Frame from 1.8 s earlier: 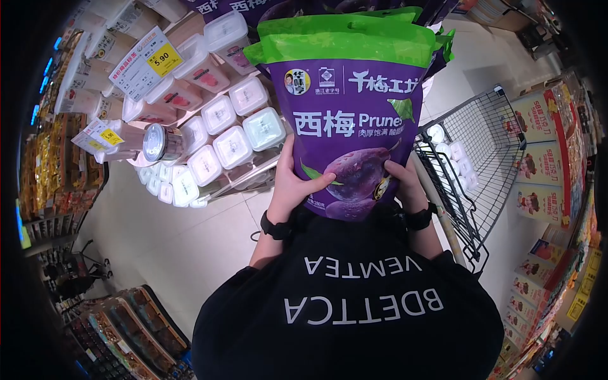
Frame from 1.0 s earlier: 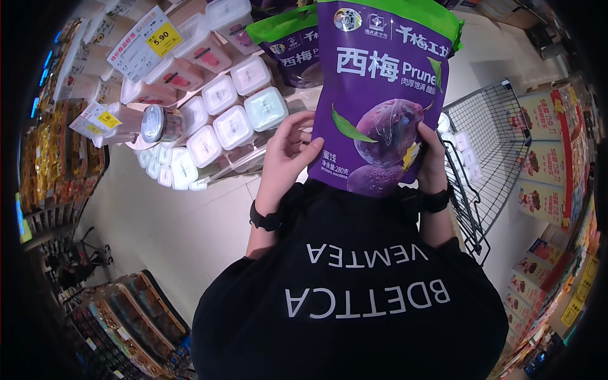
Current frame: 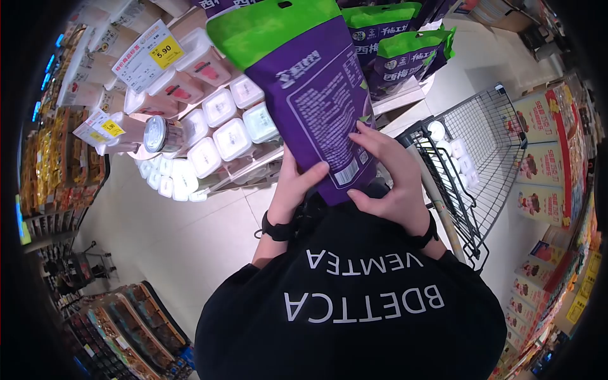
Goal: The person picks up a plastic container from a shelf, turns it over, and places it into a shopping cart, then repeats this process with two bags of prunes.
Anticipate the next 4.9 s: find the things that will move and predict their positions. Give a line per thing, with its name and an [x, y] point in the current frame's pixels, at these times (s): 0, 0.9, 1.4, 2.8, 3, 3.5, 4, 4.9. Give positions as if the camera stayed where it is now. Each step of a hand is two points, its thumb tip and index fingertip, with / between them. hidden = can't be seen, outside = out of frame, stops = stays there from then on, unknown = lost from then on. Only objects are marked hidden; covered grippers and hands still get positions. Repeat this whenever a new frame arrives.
purple and green prune bag: [309, 100] [323, 123] [331, 124] [330, 115] [332, 113] [336, 110] [346, 112] [378, 121]
left hand: [327, 167]/[307, 122] [273, 172]/[295, 145] [268, 161]/[296, 141] [267, 148]/[295, 133] [267, 145]/[296, 131] [277, 159]/[305, 140] [297, 164]/[321, 142] [344, 169]/[354, 141]
right hand: [355, 186]/[358, 140] [371, 195]/[380, 132] [378, 183]/[384, 142] [374, 167]/[377, 134] [375, 165]/[378, 133] [382, 156]/[382, 133] [391, 153]/[389, 132] [423, 152]/[419, 131]

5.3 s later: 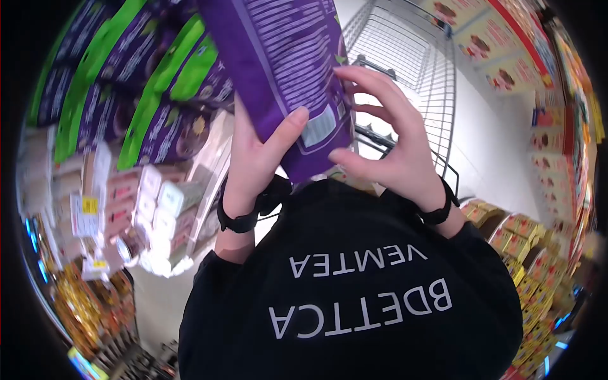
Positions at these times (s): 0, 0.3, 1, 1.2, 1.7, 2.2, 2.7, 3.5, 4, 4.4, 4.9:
purple and green prune bag: [285, 66] [448, 52] [417, 54] [415, 43] [378, 54] [372, 57] [381, 58] [355, 57] [355, 36] [321, 75] [321, 75]
left hand: [303, 112]/[275, 68] [455, 69]/[452, 35] [399, 58]/[394, 41] [386, 48]/[382, 33] [360, 51]/[356, 47] [358, 57]/[356, 51] [372, 58]/[372, 56] [362, 73]/[354, 74] [363, 5]/[355, 5] [203, 108]/[179, 108] [206, 95]/[196, 93]
right hand: [334, 153]/[345, 74] [455, 69]/[454, 58] [463, 53]/[456, 51] [453, 48]/[451, 46] [404, 58]/[402, 51] [394, 60]/[400, 57] [391, 62]/[395, 56] [366, 69]/[363, 64] [334, 43]/[329, 30] [235, 51]/[244, 15] [231, 48]/[230, 23]

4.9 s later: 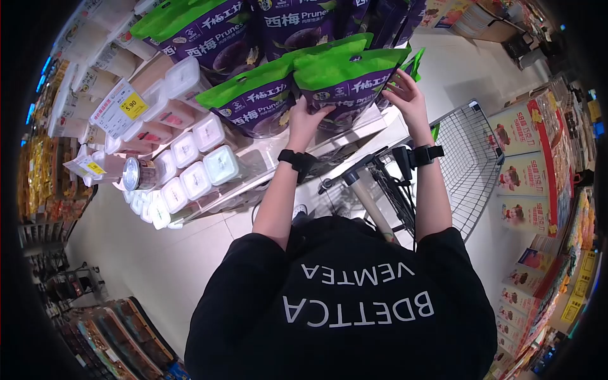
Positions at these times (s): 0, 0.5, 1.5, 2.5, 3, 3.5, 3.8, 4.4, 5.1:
purple and green prune bag: [347, 90] [308, 116] [289, 167] [244, 177] [254, 175] [257, 172] [258, 172] [263, 168] [269, 174]
left hand: [332, 107]/[320, 96] [276, 150]/[258, 115] [275, 225]/[244, 183] [246, 233]/[255, 206] [245, 249]/[252, 217] [247, 254]/[252, 216] [247, 252]/[251, 213] [250, 250]/[256, 211] [252, 253]/[262, 223]
right hand: [386, 93]/[395, 70] [341, 159]/[345, 127] [322, 203]/[322, 173] [302, 235]/[290, 207] [303, 231]/[324, 164] [308, 241]/[330, 171] [308, 241]/[332, 172] [312, 237]/[337, 169] [315, 231]/[340, 164]

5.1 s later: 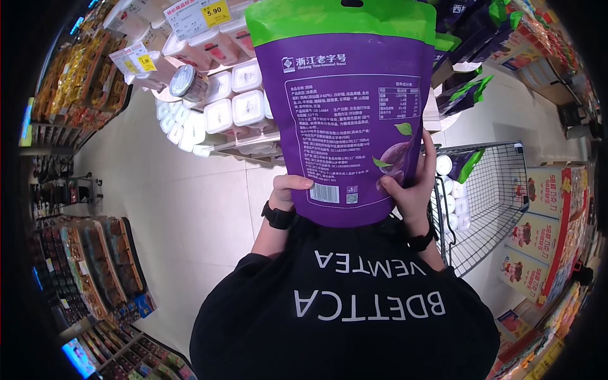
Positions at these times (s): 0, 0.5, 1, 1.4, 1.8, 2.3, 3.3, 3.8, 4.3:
purple and green prune bag: [346, 114] [349, 116] [351, 120] [353, 120] [359, 120] [381, 126] [532, 198] [502, 173] [484, 171]
right hand: [380, 180]/[418, 128] [384, 178]/[420, 131] [387, 180]/[425, 133] [387, 182]/[424, 136] [391, 182]/[428, 137] [422, 181]/[444, 140] [525, 205]/[526, 204] [488, 189]/[499, 184] [482, 190]/[488, 185]

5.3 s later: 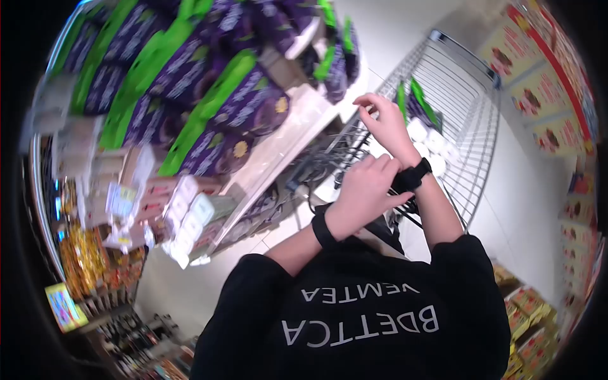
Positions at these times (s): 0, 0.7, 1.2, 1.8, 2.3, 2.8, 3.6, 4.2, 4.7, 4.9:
purple and green prune bag: [209, 150] [209, 150] [207, 153] [199, 160] [200, 164] [225, 181] [220, 183] [208, 148] [200, 179] [205, 173]
left hand: [407, 195]/[396, 174] [225, 239]/[213, 232] [202, 204]/[194, 202] [195, 203]/[183, 188] [190, 211]/[187, 199] [211, 240]/[200, 214] [215, 243]/[204, 221] [224, 238]/[179, 208] [196, 248]/[193, 218] [202, 251]/[197, 227]
right hand: [362, 110]/[358, 103] [217, 196]/[217, 195] [169, 151]/[165, 147] [132, 174]/[131, 172] [183, 198]/[174, 151] [227, 219]/[224, 185] [226, 222]/[224, 194] [202, 209]/[202, 177] [204, 219]/[179, 197] [203, 220]/[202, 164]

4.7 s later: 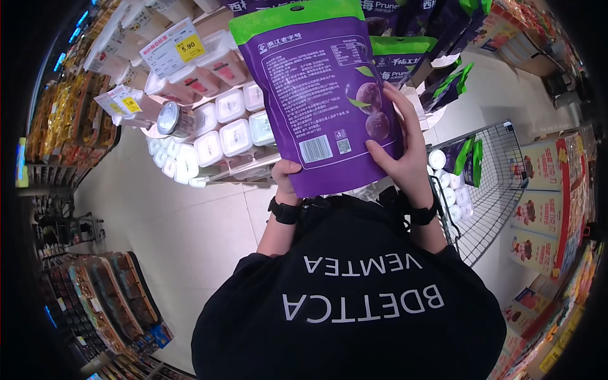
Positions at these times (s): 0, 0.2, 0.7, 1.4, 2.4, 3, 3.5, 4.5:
purple and green prune bag: [321, 95] [329, 94] [337, 100] [339, 101] [341, 103] [342, 104] [350, 111] [474, 322]
left hand: [287, 166]/[308, 129] [283, 175]/[306, 142] [296, 168]/[314, 147] [301, 169]/[319, 150] [304, 173]/[322, 152] [305, 168]/[322, 151] [307, 162]/[328, 148] [423, 373]/[455, 326]
right hand: [370, 143]/[379, 99] [374, 143]/[401, 91] [375, 158]/[408, 94] [375, 158]/[408, 94] [378, 162]/[412, 98] [381, 163]/[414, 103] [385, 165]/[420, 111] [413, 364]/[460, 360]

